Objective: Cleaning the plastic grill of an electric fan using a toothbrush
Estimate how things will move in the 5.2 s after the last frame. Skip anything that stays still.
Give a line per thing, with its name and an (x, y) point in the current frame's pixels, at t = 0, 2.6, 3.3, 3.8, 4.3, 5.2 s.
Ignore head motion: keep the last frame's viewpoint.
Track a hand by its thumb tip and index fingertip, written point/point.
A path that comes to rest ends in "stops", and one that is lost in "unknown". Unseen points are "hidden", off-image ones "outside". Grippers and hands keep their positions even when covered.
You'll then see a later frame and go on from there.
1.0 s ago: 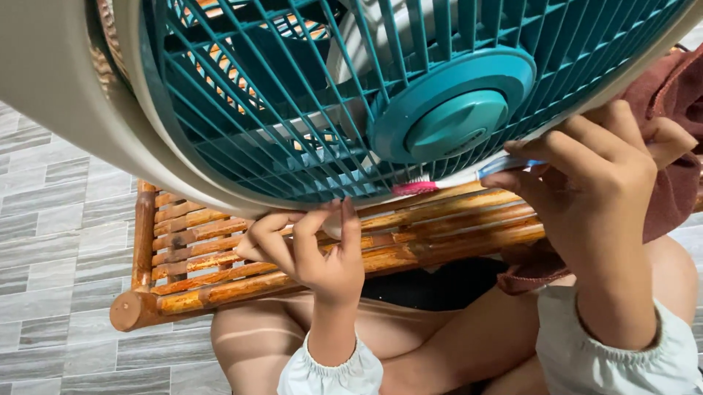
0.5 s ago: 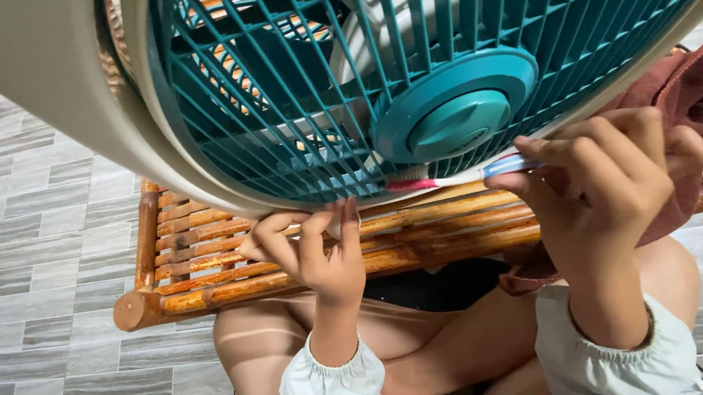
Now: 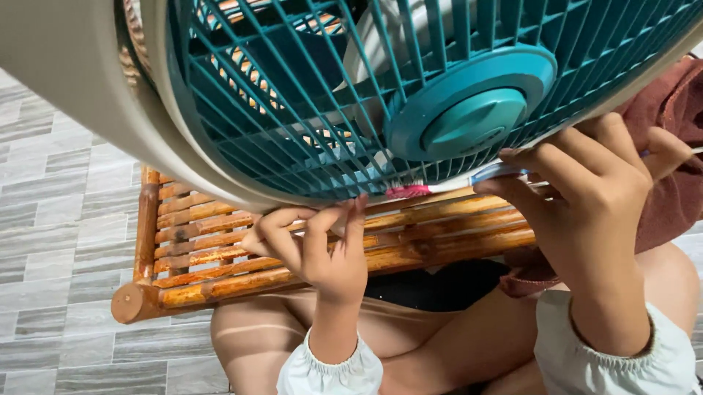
toothbrush with pink head and blue-white handle: (492, 172) (512, 164) (437, 191) (429, 200) (425, 198) (439, 196)
right hand: (477, 177)/(504, 164) (517, 169)/(534, 153) (430, 185)/(448, 174) (423, 187)/(450, 194) (414, 190)/(446, 198) (433, 193)/(462, 203)

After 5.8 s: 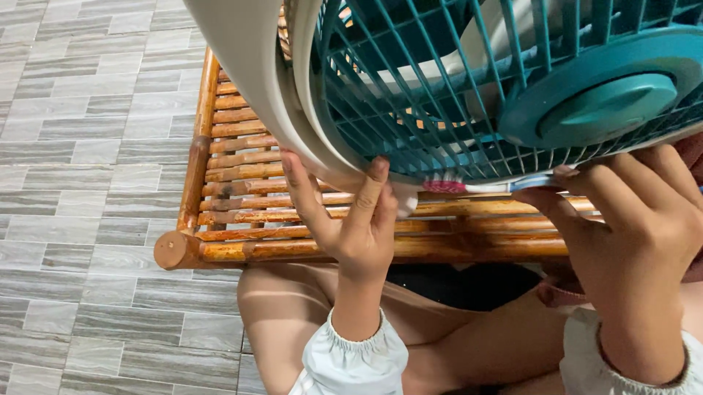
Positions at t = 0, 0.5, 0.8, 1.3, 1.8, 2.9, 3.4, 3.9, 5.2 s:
toothbrush with pink head and blue-white handle: (533, 183) (542, 183) (541, 182) (539, 184) (550, 181) (560, 182) (577, 177) (571, 177) (586, 174)
right hand: (527, 181)/(560, 192) (535, 183)/(575, 190) (529, 179)/(573, 188) (536, 182)/(570, 190) (542, 179)/(581, 183) (564, 184)/(590, 192) (569, 176)/(616, 180) (575, 178)/(612, 184) (573, 178)/(626, 187)

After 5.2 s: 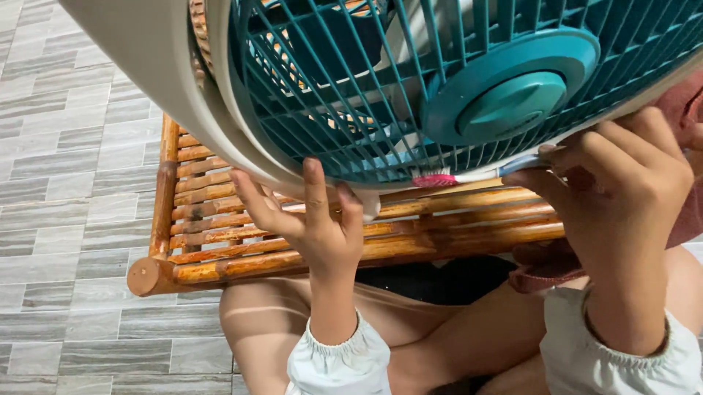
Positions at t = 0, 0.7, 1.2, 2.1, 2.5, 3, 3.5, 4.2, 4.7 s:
toothbrush with pink head and blue-white handle: (518, 165) (517, 164) (519, 160) (541, 170) (516, 179) (486, 187) (487, 197) (497, 196) (523, 177)
left hand: (339, 189)/(318, 166) (356, 190)/(320, 172) (357, 187)/(331, 173) (354, 191)/(323, 186) (355, 184)/(322, 167) (355, 183)/(321, 162) (353, 184)/(319, 164) stops
right hand: (508, 170)/(552, 174) (506, 174)/(558, 162) (503, 172)/(563, 164) (523, 178)/(577, 169) (506, 188)/(539, 176) (481, 195)/(477, 178) (481, 198)/(479, 185) (490, 193)/(496, 183) (515, 172)/(524, 162)

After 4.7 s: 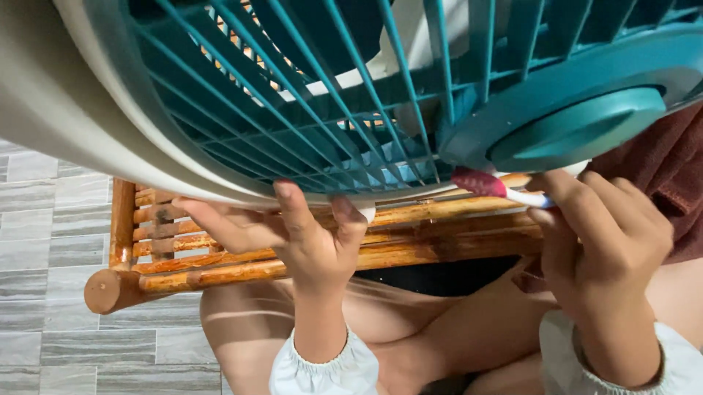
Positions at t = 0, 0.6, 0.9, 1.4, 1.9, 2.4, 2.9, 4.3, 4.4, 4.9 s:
toothbrush with pink head and blue-white handle: (540, 202) (547, 197) (552, 198) (547, 205) (558, 209) (544, 198) (562, 221) (506, 222) (512, 227) (511, 209)
left hand: (336, 202)/(290, 191) (333, 207)/(283, 190) (335, 205)/(291, 190) (334, 195)/(293, 192) (336, 199)/(293, 186) (332, 196)/(289, 183) (329, 200)/(287, 183) (344, 195)/(300, 186) stops
right hand: (531, 196)/(542, 185) (539, 194)/(550, 174) (539, 196)/(548, 179) (544, 203)/(550, 184) (569, 219)/(561, 196) (554, 210)/(544, 180) (569, 232)/(561, 206) (512, 238)/(508, 217) (516, 239)/(508, 224) (511, 226)/(509, 203)

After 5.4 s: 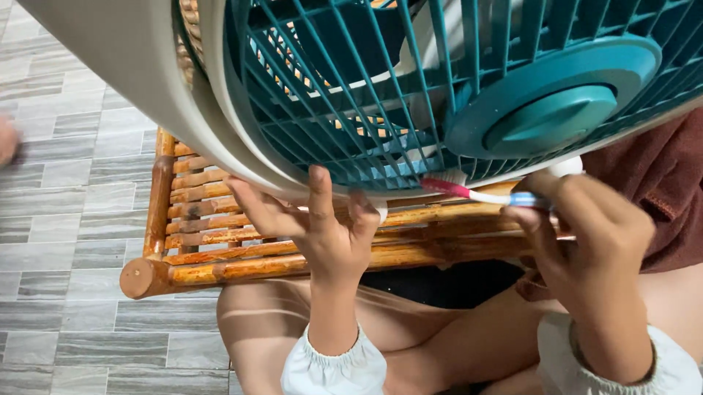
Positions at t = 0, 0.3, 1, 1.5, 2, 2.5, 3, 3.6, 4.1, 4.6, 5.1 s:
toothbrush with pink head and blue-white handle: (521, 200) (525, 197) (492, 198) (486, 205) (476, 206) (440, 238) (415, 246) (406, 245) (428, 245) (429, 237) (444, 238)
right hand: (503, 205)/(526, 190) (519, 198)/(539, 177) (496, 195)/(502, 182) (493, 202)/(495, 189) (472, 203)/(489, 189) (444, 258)/(446, 236) (416, 263)/(418, 244) (407, 253)/(409, 229) (431, 250)/(435, 234) (432, 247)/(439, 232) (449, 252)/(461, 244)

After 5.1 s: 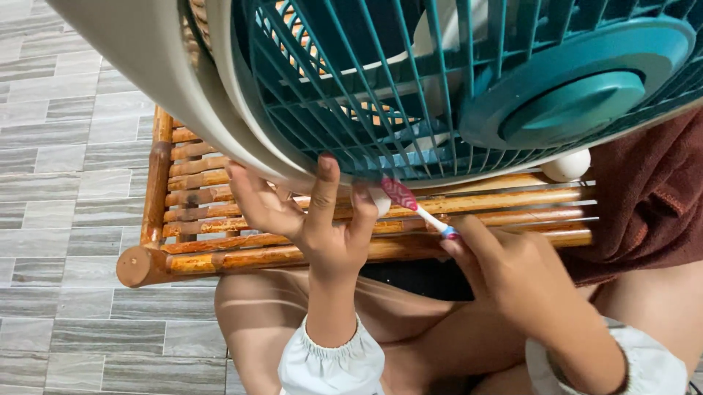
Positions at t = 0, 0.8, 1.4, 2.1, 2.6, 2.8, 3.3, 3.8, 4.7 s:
toothbrush with pink head and blue-white handle: (448, 232) (497, 201) (484, 204) (506, 199) (510, 197) (512, 197) (524, 191) (530, 194) (530, 194)
right hand: (453, 246)/(466, 238) (501, 201)/(501, 182) (502, 205)/(489, 179) (512, 197)/(511, 177) (517, 199)/(512, 176) (520, 198)/(514, 176) (528, 188)/(522, 164) (535, 190)/(531, 176) (538, 197)/(530, 177)

